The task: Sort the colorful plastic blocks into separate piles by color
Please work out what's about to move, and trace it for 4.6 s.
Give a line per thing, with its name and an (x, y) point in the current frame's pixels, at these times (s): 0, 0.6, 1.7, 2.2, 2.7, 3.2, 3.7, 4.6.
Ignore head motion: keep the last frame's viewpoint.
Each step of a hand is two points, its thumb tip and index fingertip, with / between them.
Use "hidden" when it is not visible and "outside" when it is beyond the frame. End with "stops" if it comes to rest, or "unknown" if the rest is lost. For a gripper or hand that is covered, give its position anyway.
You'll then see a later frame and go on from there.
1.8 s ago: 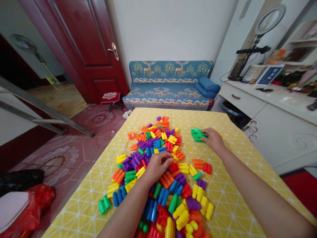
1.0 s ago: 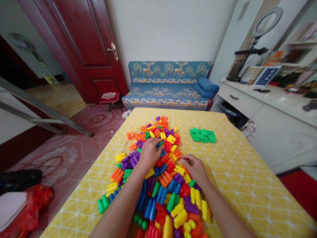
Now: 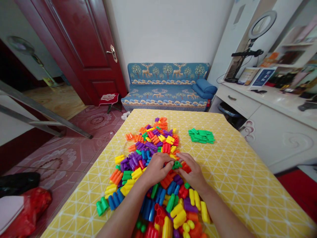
green plastic block: (177, 165) (176, 160) (173, 158) (171, 156) (169, 157) (215, 131) (208, 133) (209, 133)
left hand: (174, 163)/(175, 168) (174, 163)/(175, 160) (171, 162)/(170, 159) (169, 158)/(169, 156) (168, 156)/(167, 155) (168, 156)/(170, 158) (167, 156)/(170, 158) (154, 152)/(158, 148)
right hand: (179, 167)/(177, 155) (177, 167)/(177, 156) (193, 132)/(191, 129) (182, 135)/(179, 134) (172, 161)/(166, 151) (216, 135)/(214, 128) (205, 136)/(201, 130) (186, 153)/(183, 152)

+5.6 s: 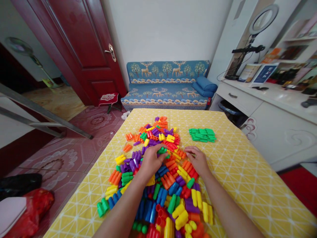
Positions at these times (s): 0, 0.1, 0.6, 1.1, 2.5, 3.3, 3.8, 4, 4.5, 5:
green plastic block: (162, 151) (162, 151) (167, 156) (180, 154) (164, 154) (177, 157) (197, 150) (200, 150) (198, 145) (197, 142)
left hand: (167, 154)/(167, 148) (166, 152)/(167, 145) (172, 164)/(171, 146) (175, 163)/(172, 148) (162, 161)/(166, 150) (170, 161)/(171, 159) (168, 161)/(170, 154) (168, 161)/(171, 154) unknown
right hand: (187, 152)/(184, 151) (187, 152)/(184, 151) (172, 168)/(164, 161) (183, 156)/(181, 149) (180, 154)/(178, 152) (181, 156)/(179, 154) (199, 149)/(200, 147) (200, 152)/(202, 147) (200, 146)/(200, 144) (198, 148)/(196, 146)

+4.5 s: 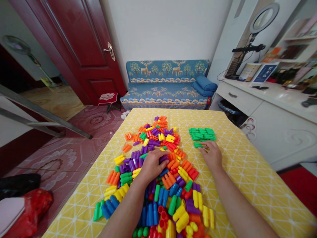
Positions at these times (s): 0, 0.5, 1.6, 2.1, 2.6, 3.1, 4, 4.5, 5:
green plastic block: hidden hidden hidden hidden (164, 150) (169, 161) (204, 142) hidden hidden
blue plastic block: hidden hidden (155, 158) (153, 151) (153, 150) (160, 153) (155, 150) (165, 152) (174, 159)
right hand: (200, 146)/(200, 144) (198, 148)/(196, 146) (198, 148)/(196, 148) (194, 148)/(191, 148) (169, 163)/(168, 152) (168, 166)/(168, 155) (199, 141)/(199, 141) (180, 151)/(177, 144) (169, 162)/(169, 156)

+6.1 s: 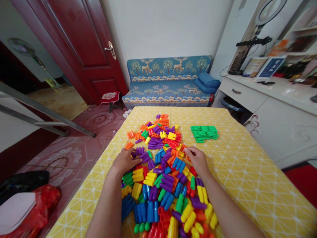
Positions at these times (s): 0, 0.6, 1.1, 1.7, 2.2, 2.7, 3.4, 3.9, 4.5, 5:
green plastic block: hidden (128, 172) (130, 170) (171, 156) (211, 143) (210, 142) stops
left hand: (142, 158)/(137, 149) (131, 175)/(139, 166) (130, 173)/(136, 166) (174, 151)/(170, 141) (173, 154)/(173, 147) (174, 155)/(174, 151) (169, 153)/(171, 150) (143, 189)/(147, 174) outside/(169, 209) (161, 145)/(160, 135)
right hand: (185, 149)/(184, 152) (186, 149)/(184, 152) (176, 147)/(180, 140) (171, 161)/(171, 148) (209, 145)/(211, 141) (211, 146)/(211, 145) (209, 147)/(208, 144) (209, 151)/(208, 147) (178, 228)/(176, 193) (164, 143)/(164, 134)

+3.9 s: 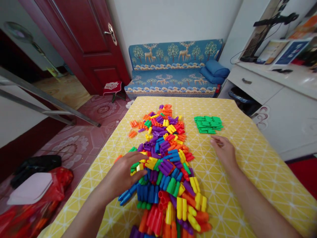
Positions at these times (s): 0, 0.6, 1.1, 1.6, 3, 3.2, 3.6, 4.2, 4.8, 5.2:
green plastic block: hidden hidden hidden (129, 151) (136, 143) (166, 151) (171, 155) (215, 140) (214, 132) (214, 132)
left hand: (146, 172)/(150, 159) (161, 215)/(170, 190) (163, 134)/(163, 123) outside/(154, 215) (143, 144)/(144, 140) (168, 152)/(172, 143) (171, 155)/(174, 143) (170, 153)/(174, 150) stops
right hand: (212, 141)/(211, 137) (178, 206)/(177, 177) (166, 132)/(167, 123) outside/(182, 206) (172, 159)/(172, 147) (172, 160)/(172, 146) (173, 159)/(172, 149) (215, 143)/(219, 134) (216, 134)/(214, 130) (205, 136)/(202, 130)

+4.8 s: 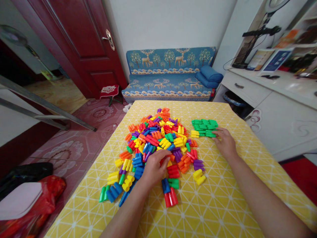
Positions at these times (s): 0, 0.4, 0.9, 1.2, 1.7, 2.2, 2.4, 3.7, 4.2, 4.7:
green plastic block: (169, 138) (169, 138) (169, 138) (169, 138) (163, 149) (160, 151) (166, 150) (219, 134) stops
left hand: (169, 157)/(174, 155) (169, 158)/(174, 155) (162, 156)/(166, 155) (162, 148)/(166, 144) (162, 151)/(167, 145) (161, 152)/(164, 147) (170, 152)/(167, 142) (173, 157)/(175, 152) stops
right hand: (214, 137)/(212, 133) (203, 140)/(200, 134) (189, 146)/(185, 138) (182, 153)/(181, 143) (176, 156)/(176, 146) (175, 157)/(173, 147) (174, 159)/(176, 146) (222, 136)/(223, 135) (215, 138)/(213, 138) (212, 139)/(210, 139)

